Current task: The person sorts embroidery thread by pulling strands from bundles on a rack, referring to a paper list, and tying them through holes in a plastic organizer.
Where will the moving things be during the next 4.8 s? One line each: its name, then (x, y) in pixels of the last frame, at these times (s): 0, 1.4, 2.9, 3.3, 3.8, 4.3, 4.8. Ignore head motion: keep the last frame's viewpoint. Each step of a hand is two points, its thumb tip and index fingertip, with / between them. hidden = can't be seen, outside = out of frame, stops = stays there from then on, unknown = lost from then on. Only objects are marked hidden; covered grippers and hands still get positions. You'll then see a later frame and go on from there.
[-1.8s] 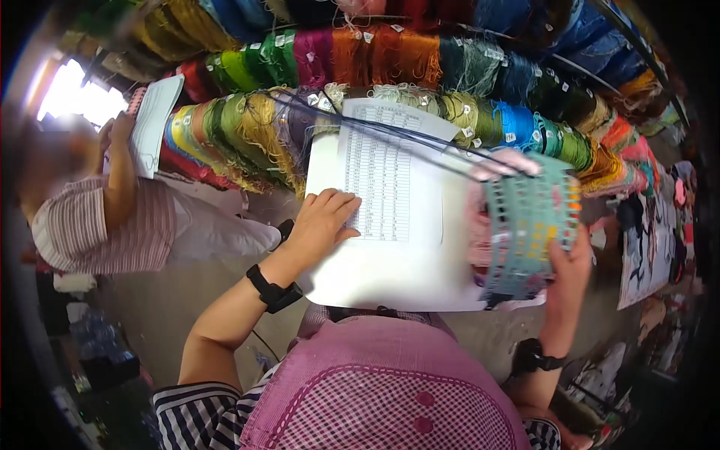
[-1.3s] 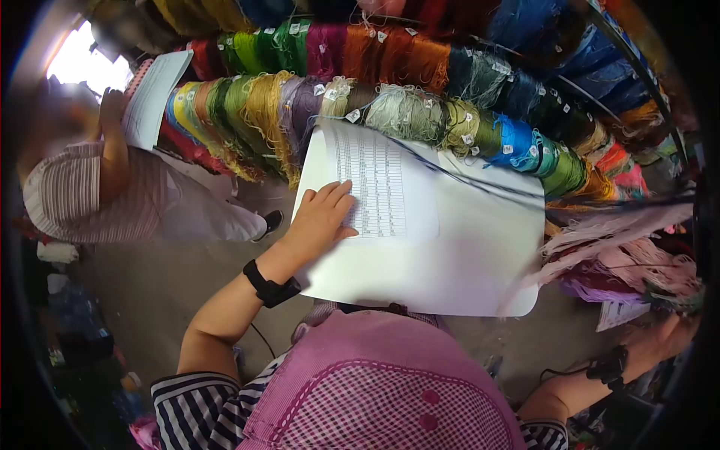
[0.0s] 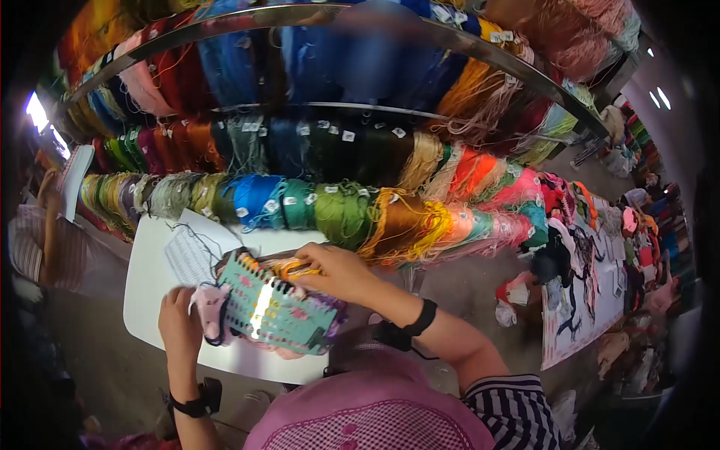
bunch of brown thread strands: hidden (429, 175) (478, 242) (513, 336) (511, 228) (456, 203) (471, 197)
left hand: (190, 305)/(193, 291) (432, 204)/(429, 206) (397, 181)/(399, 165) (413, 145)/(411, 139) (410, 153)/(406, 158) (424, 162)/(425, 170) (427, 173)/(428, 184)
right hand: (302, 282)/(303, 257) (441, 157)/(430, 159) (506, 288)/(512, 293) (552, 341)/(550, 345) (518, 210)/(508, 196) (453, 189)/(438, 190) (492, 190)/(485, 188)

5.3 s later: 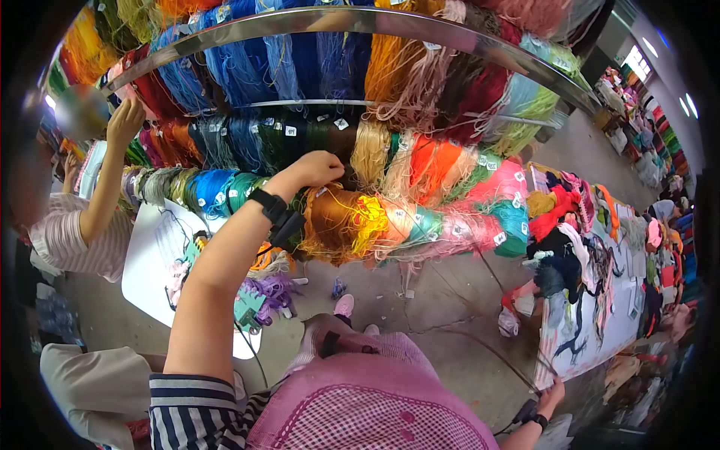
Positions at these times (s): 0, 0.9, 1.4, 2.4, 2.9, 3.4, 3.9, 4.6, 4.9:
bunch of brown thread strands: (512, 354) (520, 373) (313, 352) (198, 356) (191, 362) (192, 358) (192, 352) (178, 340) (220, 343)
left hand: (342, 173)/(339, 169) (224, 260)/(226, 258) (289, 344)/(287, 339) (183, 346)/(199, 346) (177, 351)/(189, 356) (181, 350)/(195, 351) (179, 349)/(194, 339) (126, 322)/(127, 331) (97, 335)/(98, 339)
right hand: (557, 372)/(556, 372) (565, 363)/(562, 364) (312, 349)/(309, 359) (208, 364)/(205, 355) (202, 367)/(200, 357) (202, 365)/(200, 355) (199, 355)/(201, 350) (249, 340)/(259, 343) (533, 245)/(530, 250)

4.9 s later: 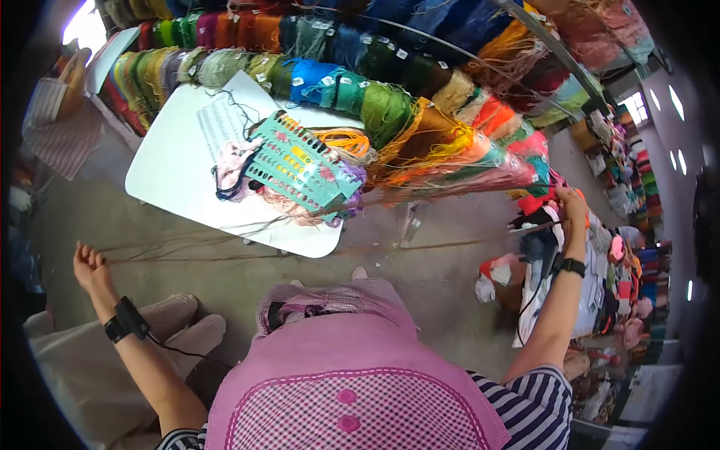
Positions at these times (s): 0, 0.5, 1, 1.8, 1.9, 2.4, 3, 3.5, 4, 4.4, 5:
green plastic thread organizer: (302, 166) (302, 166) (296, 176) (298, 166) (297, 166) (295, 165) (291, 163) (288, 161) (286, 169) (278, 165) (279, 157)
bunch of brown thread strands: (349, 208) (434, 177) (259, 162) (268, 170) (267, 170) (263, 172) (262, 173) (250, 178) (253, 182) (209, 220) (211, 219)
left hand: (78, 242)/(80, 248) (175, 189)/(187, 186) (241, 168)/(247, 166) (239, 167)/(244, 170) (238, 168)/(243, 169) (228, 163)/(237, 168) (239, 169)/(239, 171) (224, 170)/(229, 169) (248, 173)/(243, 172) (146, 241)/(157, 244) (128, 268)/(154, 246)
right hand: (559, 185)/(555, 189) (495, 94)/(491, 95) (252, 151)/(253, 149) (258, 159)/(257, 146) (259, 158)/(258, 146) (257, 159)/(258, 149) (256, 158)/(256, 148) (255, 158)/(258, 150) (248, 158)/(258, 150) (246, 167)/(241, 159) (229, 189)/(230, 178)

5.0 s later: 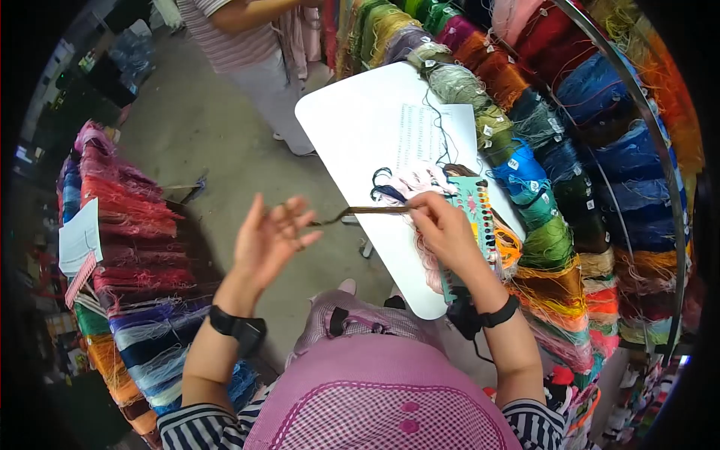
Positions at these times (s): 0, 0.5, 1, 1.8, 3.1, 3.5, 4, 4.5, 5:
green plastic thread organizer: (468, 231) (468, 231) (468, 231) (468, 231) (468, 231) (468, 231) (460, 236) (460, 240) (451, 243)
bunch of brown thread strands: (360, 210) (414, 233) (427, 244) (422, 242) (394, 233) stops
bunch of brown thread strands: hidden hidden hidden hidden (519, 287) (591, 293) (500, 215) (494, 212) (450, 212)
left hand: (259, 196)/(303, 200) (420, 212)/(439, 224) (442, 233)/(457, 235) (413, 192)/(464, 229) (222, 174)/(216, 184) (225, 158)/(232, 144) (423, 181)/(429, 180) (438, 201)/(443, 205) (436, 209)/(436, 214)
right hand: (412, 218)/(418, 208) (431, 248)/(428, 243) (445, 253)/(442, 251) (435, 257)/(431, 252) (578, 317)/(576, 318) (645, 312)/(643, 308) (462, 204)/(463, 202) (457, 206)/(459, 205) (437, 220)/(449, 208)

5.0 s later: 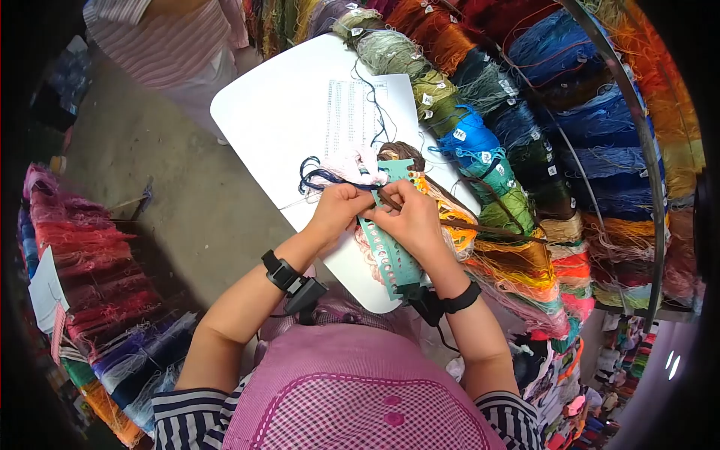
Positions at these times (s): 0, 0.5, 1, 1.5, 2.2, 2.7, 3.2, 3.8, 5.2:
bunch of brown thread strands: (388, 199) (355, 196) (325, 204) (269, 190) hidden hidden hidden hidden hidden
bunch of brown thread strands: hidden hidden hidden hidden hidden (523, 368) (573, 310) (570, 253) (565, 246)
left hand: (372, 198)/(373, 202) (327, 190)/(340, 185) (269, 195)/(273, 211) (140, 188)/(168, 185) (513, 243)/(493, 263) (573, 221)/(573, 215) (568, 213)/(564, 210) (579, 244)/(571, 251) (568, 218)/(562, 213)
right hand: (373, 211)/(387, 195) (378, 209)/(387, 193) (388, 186)/(399, 195) (378, 212)/(393, 198) (493, 323)/(484, 323) (548, 394)/(550, 393) (576, 323)/(574, 320) (574, 257)/(568, 251) (574, 260)/(571, 255)

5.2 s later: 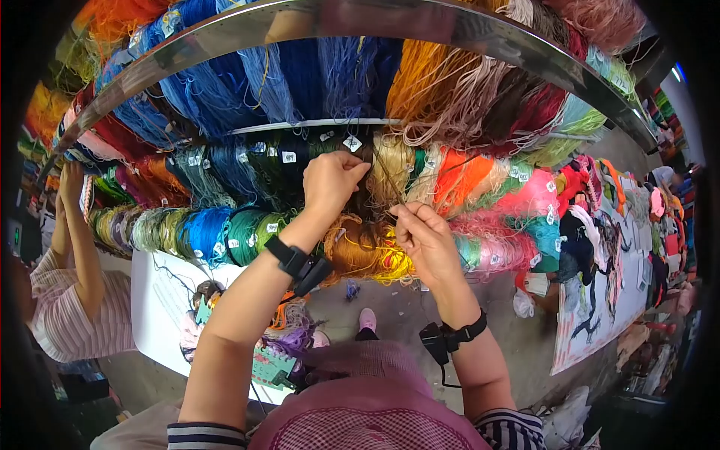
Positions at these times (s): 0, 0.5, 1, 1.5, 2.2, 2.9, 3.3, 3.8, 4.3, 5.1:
green plastic thread organizer: (261, 354) (261, 354) (261, 354) (261, 354) (261, 354) (249, 339) (248, 345) (256, 345) (257, 344) (264, 343)
bunch of brown thread strands: (385, 202) (388, 200) (373, 213) (378, 203) (513, 383) (202, 324) (203, 340) (215, 336) (214, 337) (193, 357)
left hand: (363, 165)/(356, 166) (350, 173)/(349, 176) (348, 206)/(353, 208) (344, 222)/(359, 209) (238, 332)/(251, 330) (199, 347)/(207, 334) (196, 345)/(205, 339) (207, 341)/(214, 338) (210, 349)/(218, 335) (168, 368)/(174, 368)
right hand: (403, 211)/(393, 210) (401, 213)/(392, 213) (396, 213)/(384, 212) (392, 204)/(387, 203) (554, 366)/(550, 372) (203, 328)/(207, 325) (209, 345)/(209, 338) (217, 344)/(214, 330) (221, 350)/(210, 324) (229, 342)/(222, 320)

